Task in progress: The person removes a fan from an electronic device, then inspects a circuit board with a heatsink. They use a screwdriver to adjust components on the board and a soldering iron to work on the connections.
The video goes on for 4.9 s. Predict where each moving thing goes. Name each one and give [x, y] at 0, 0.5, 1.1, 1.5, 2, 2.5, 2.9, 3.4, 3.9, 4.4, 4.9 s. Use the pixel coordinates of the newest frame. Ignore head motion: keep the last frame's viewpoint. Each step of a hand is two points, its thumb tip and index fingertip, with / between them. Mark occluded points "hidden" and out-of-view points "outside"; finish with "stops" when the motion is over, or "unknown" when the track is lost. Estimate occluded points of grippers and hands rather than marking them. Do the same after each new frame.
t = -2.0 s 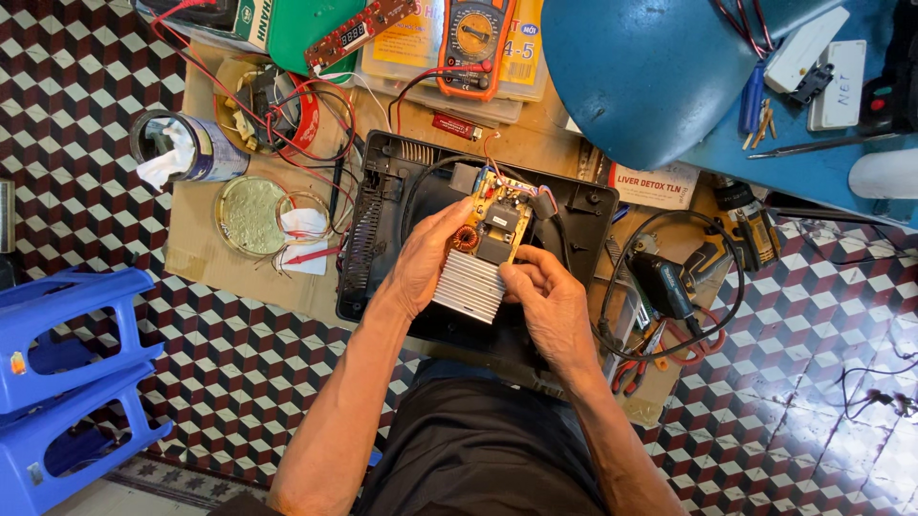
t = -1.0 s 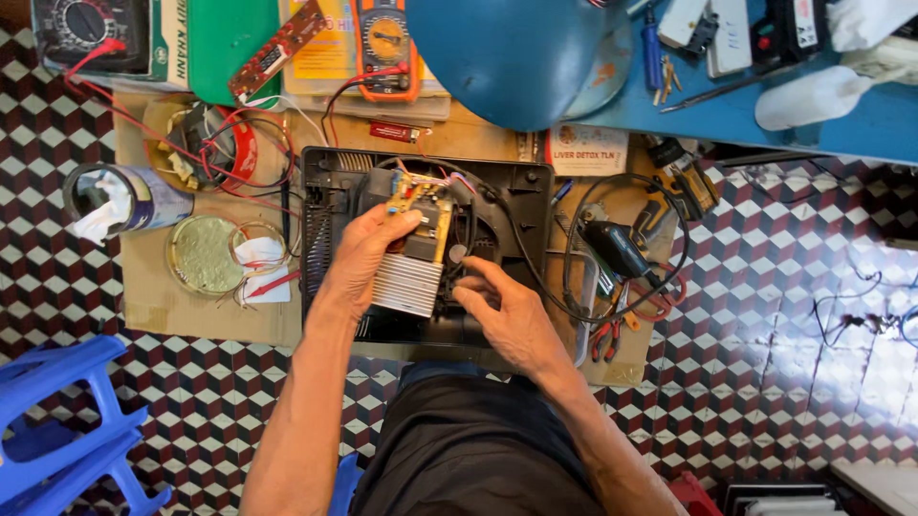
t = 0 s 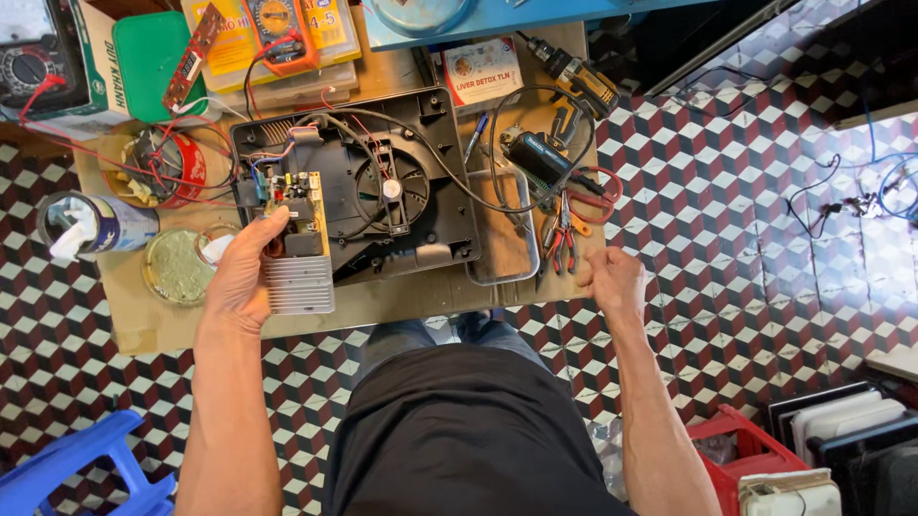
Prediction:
circuit board with heatsink: [296, 241] [329, 220] [335, 206] [338, 180] [348, 135] [350, 133] [352, 140] [343, 135] stops
thin metal screwdriver with loop handle: hidden hidden [574, 228] [604, 229] [431, 99] [405, 101] [398, 115] [385, 123] [375, 129] [358, 140] [347, 156]
left hand: [280, 213]/[289, 213] [317, 186]/[328, 191] [323, 178]/[330, 188] [333, 156]/[348, 160] [343, 109]/[361, 110] [341, 107]/[356, 108] [337, 107]/[354, 111] [332, 102]/[350, 106] [333, 112]/[352, 114] [321, 111]/[345, 116] [320, 108]/[343, 108]
right hand: [592, 253]/[583, 259] [570, 250]/[572, 248] [558, 236]/[557, 239] [613, 216]/[614, 218] [414, 84]/[431, 67] [367, 86]/[374, 78] [360, 99]/[363, 87] [349, 107]/[352, 90] [338, 108]/[340, 89] [321, 105]/[320, 84] [324, 122]/[313, 92]

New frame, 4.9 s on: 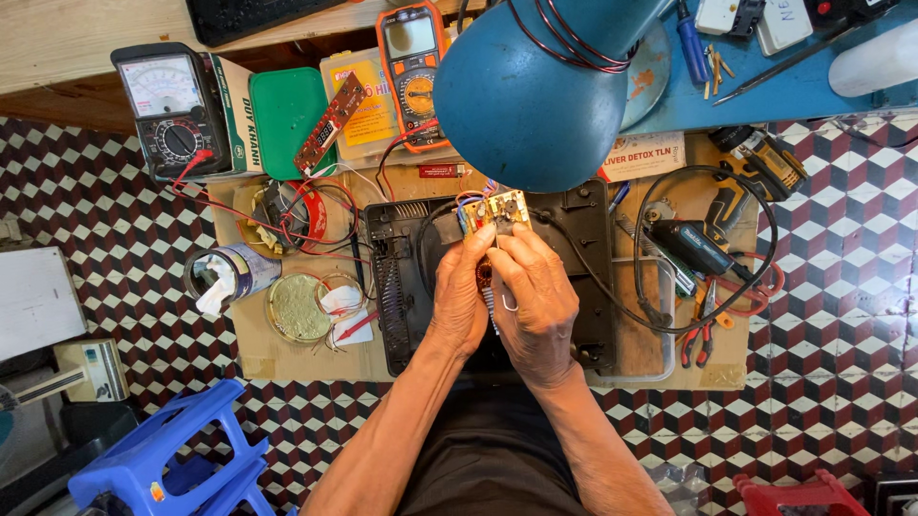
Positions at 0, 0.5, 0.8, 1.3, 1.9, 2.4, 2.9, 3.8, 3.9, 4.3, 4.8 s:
circuit board with heatsink: [498, 255] [504, 250] [509, 254] [450, 275] [464, 291] [468, 295] [498, 301] [486, 280] [484, 277] [494, 270] [492, 265]
thin metal screwdriver with loop handle: [508, 291] [508, 297] [529, 294] hidden hidden [654, 342] stops
green-handled utility knife: [678, 269] [678, 269] [678, 269] [678, 269] [678, 269] [678, 269] [678, 269] [729, 327] [738, 357] [625, 355] [510, 288]
left hand: [481, 232]/[502, 227] [488, 231]/[509, 231] [491, 235]/[509, 230] [421, 243]/[435, 231] [445, 254]/[455, 243] [452, 257]/[460, 247] [474, 262]/[492, 256] [461, 244]/[485, 245] [459, 245]/[487, 247] [466, 245]/[491, 242] [469, 243]/[495, 246]
right hand: [494, 266]/[493, 246] [494, 266]/[497, 250] [504, 262]/[510, 249] [583, 350]/[581, 327] [638, 370]/[644, 354] [688, 334]/[692, 323] [665, 280]/[690, 264] [736, 354]/[742, 349] [764, 398]/[762, 388] [610, 386]/[611, 350] [512, 311]/[522, 261]

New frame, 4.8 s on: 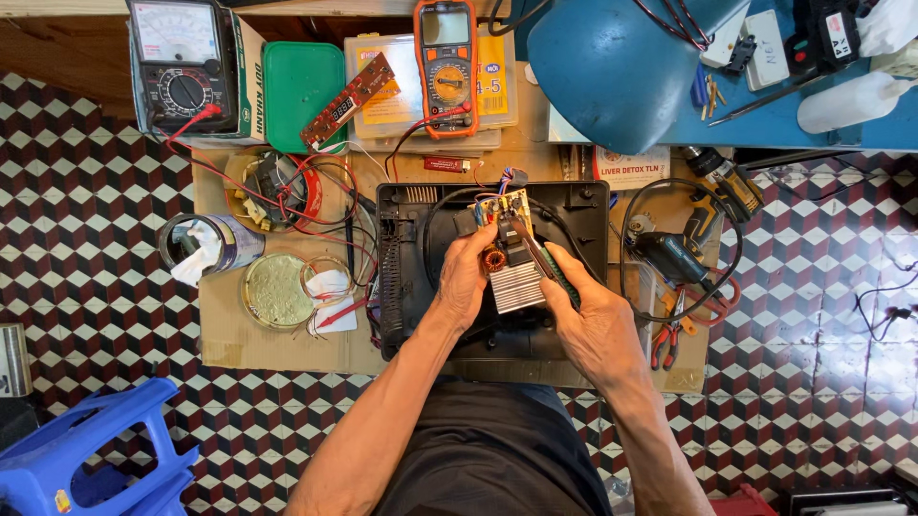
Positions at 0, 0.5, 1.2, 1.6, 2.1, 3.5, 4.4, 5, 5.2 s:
circuit board with heatsink: [509, 251] [508, 252] [508, 255] [510, 259] [513, 261] [529, 274] stops
green-handled utility knife: [545, 262] [537, 258] [536, 258] [537, 260] [542, 261] [579, 263] [580, 254] [572, 257] [572, 258]
left hand: [490, 227]/[512, 233] [492, 231]/[511, 236] [497, 234]/[512, 240] [499, 238]/[512, 242] [500, 239]/[512, 240] [522, 241]/[526, 233] [531, 239]/[536, 228] [526, 246]/[533, 234] [528, 246]/[533, 235]
right hand: [546, 284]/[552, 242] [540, 281]/[545, 239] [543, 279]/[543, 240] [543, 282]/[544, 244] [548, 280]/[546, 246] [584, 270]/[579, 245] [590, 256]/[580, 243] [580, 260]/[568, 255] [579, 263]/[569, 250]

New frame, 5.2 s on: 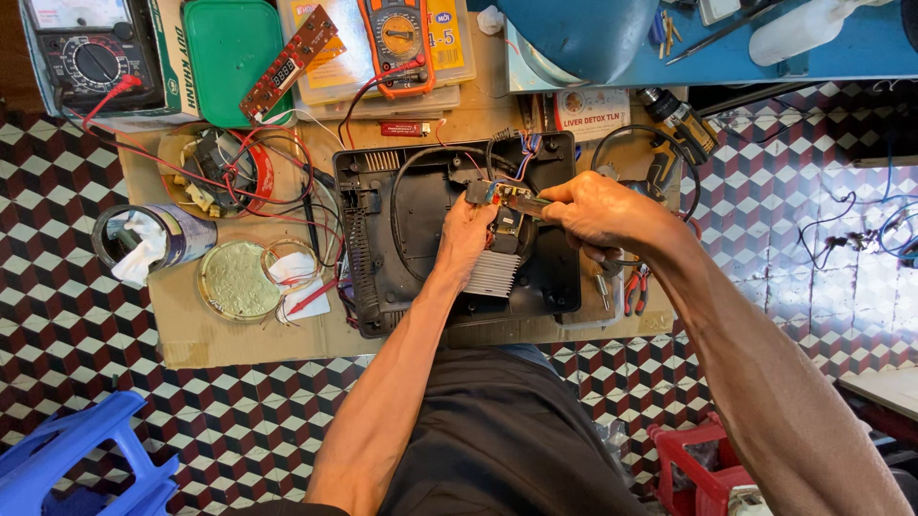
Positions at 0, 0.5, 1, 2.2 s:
green-handled utility knife: [542, 208] [547, 209] [642, 226] [563, 219]
left hand: [495, 206]/[500, 195] [498, 206]/[502, 196] [473, 194]/[485, 192] [488, 206]/[490, 190]
right hand: [550, 212]/[537, 203] [559, 212]/[542, 205] [664, 231]/[650, 193] [583, 242]/[559, 202]

